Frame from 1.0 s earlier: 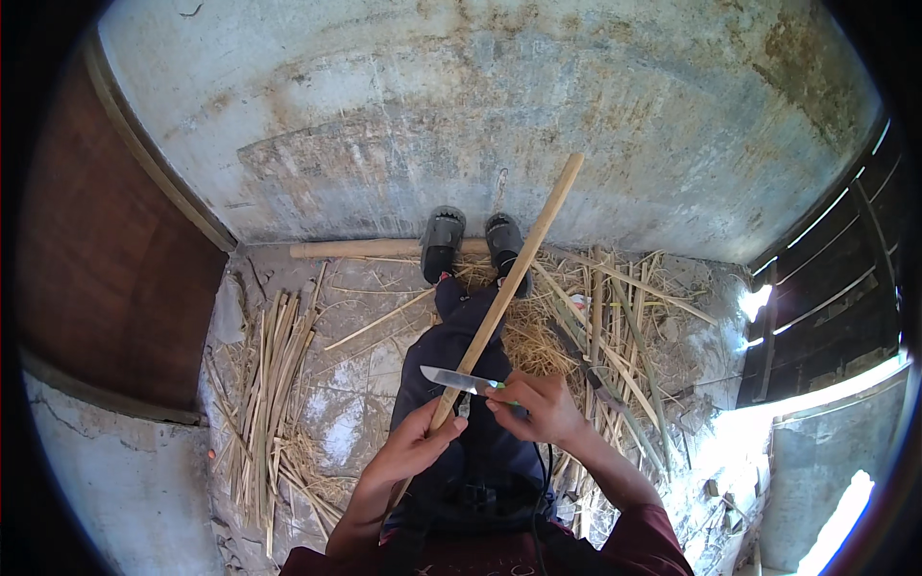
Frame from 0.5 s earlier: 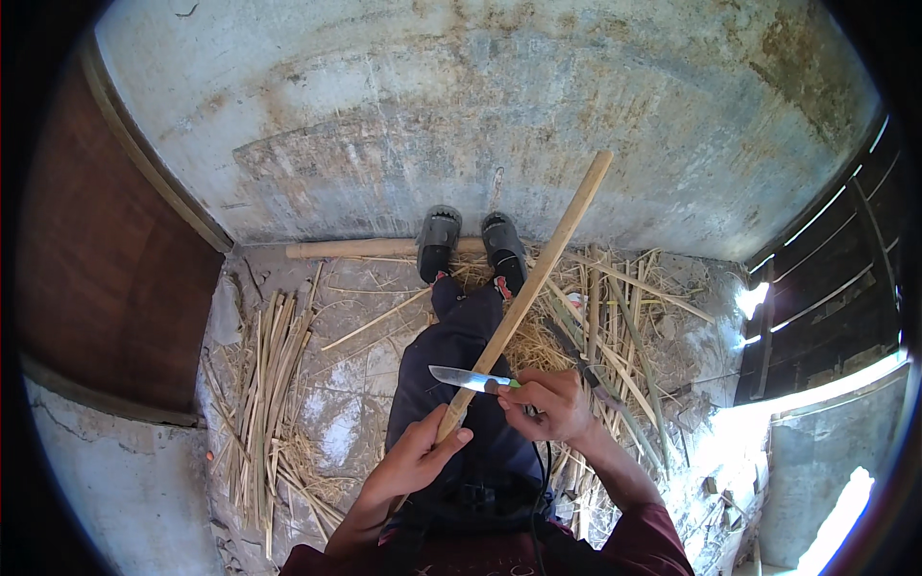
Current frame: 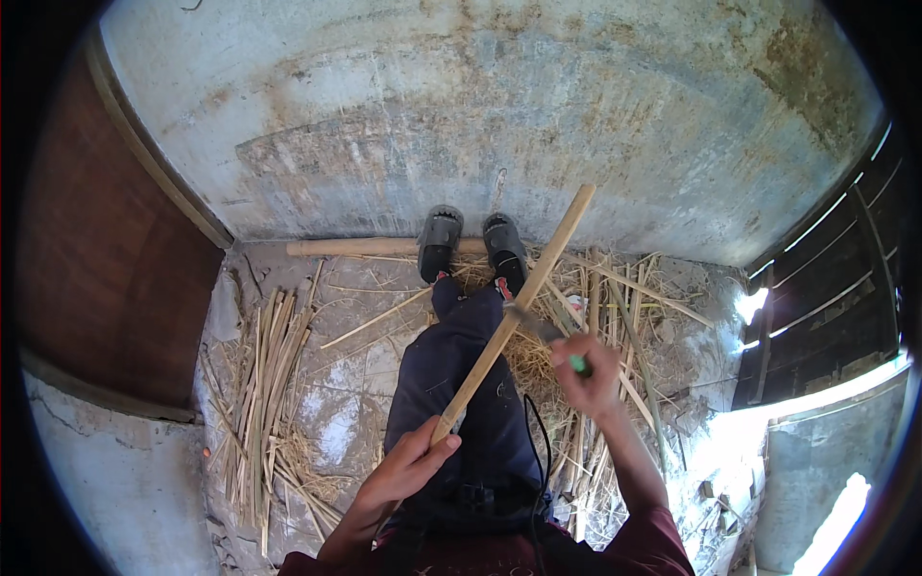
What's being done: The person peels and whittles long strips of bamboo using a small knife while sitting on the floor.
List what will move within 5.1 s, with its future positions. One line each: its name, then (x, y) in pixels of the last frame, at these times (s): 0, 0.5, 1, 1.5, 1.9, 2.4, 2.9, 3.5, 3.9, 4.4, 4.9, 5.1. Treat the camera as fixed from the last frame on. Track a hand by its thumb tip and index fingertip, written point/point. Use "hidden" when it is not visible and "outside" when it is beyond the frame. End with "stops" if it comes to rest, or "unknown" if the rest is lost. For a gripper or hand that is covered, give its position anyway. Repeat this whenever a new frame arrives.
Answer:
long flat bamboo strip: (498, 340) (508, 329) (504, 346) (519, 330) (502, 333) (517, 333) (506, 357) (508, 364) (484, 352) (473, 332) (492, 328) (502, 324)
small knife with green handle: (550, 336) (480, 391) (526, 343) (476, 402) (529, 351) (488, 381) (573, 303) (573, 304) (571, 308) (568, 313) (454, 396) (474, 380)
left hand: (456, 438)/(452, 439) (461, 431)/(459, 436) (457, 442)/(451, 450) (463, 427)/(449, 453) (453, 431)/(450, 450) (466, 429)/(459, 436) (457, 445)/(450, 455) (455, 455)/(446, 455) (421, 457)/(426, 456) (434, 413)/(438, 433) (451, 415)/(466, 419) (456, 420)/(468, 426)
right hand: (554, 352)/(560, 353) (501, 406)/(500, 399) (538, 367)/(538, 363) (495, 417)/(487, 408) (535, 375)/(539, 376) (507, 399)/(503, 394) (575, 326)/(577, 329) (577, 314)/(584, 320) (660, 260)/(658, 264) (572, 333)/(574, 328) (480, 416)/(474, 407) (492, 404)/(490, 397)

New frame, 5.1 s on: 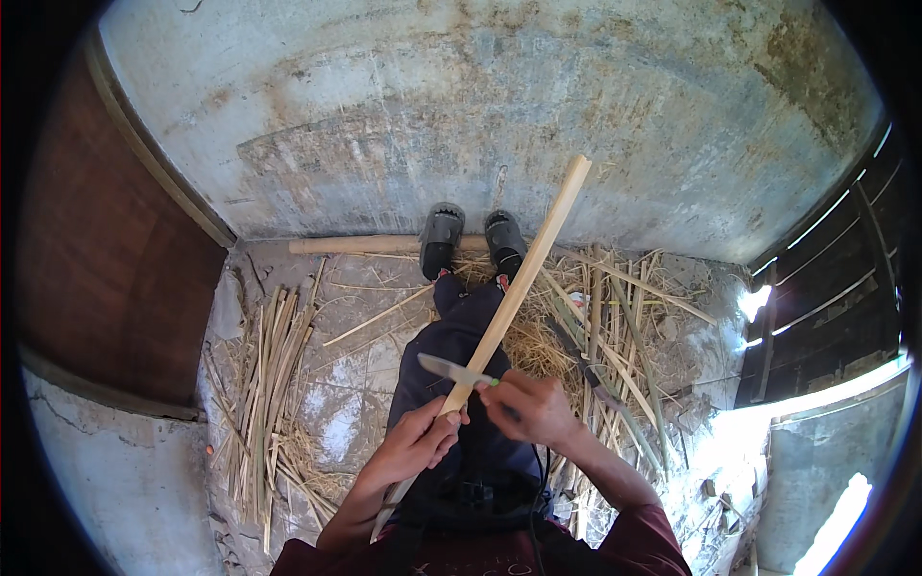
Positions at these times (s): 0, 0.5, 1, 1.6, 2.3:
long flat bamboo strip: (500, 321) (486, 318) (505, 319) (514, 336) (510, 348)
small knife with green handle: (471, 377) (452, 409) (485, 365) (518, 339) (537, 307)
left hand: (453, 417)/(465, 423) (446, 413)/(454, 419) (453, 427)/(456, 424) (455, 440)/(451, 435) (456, 448)/(442, 447)
right hand: (490, 400)/(487, 394) (480, 421)/(478, 416) (506, 387)/(507, 384) (534, 352)/(537, 357) (554, 325)/(557, 328)

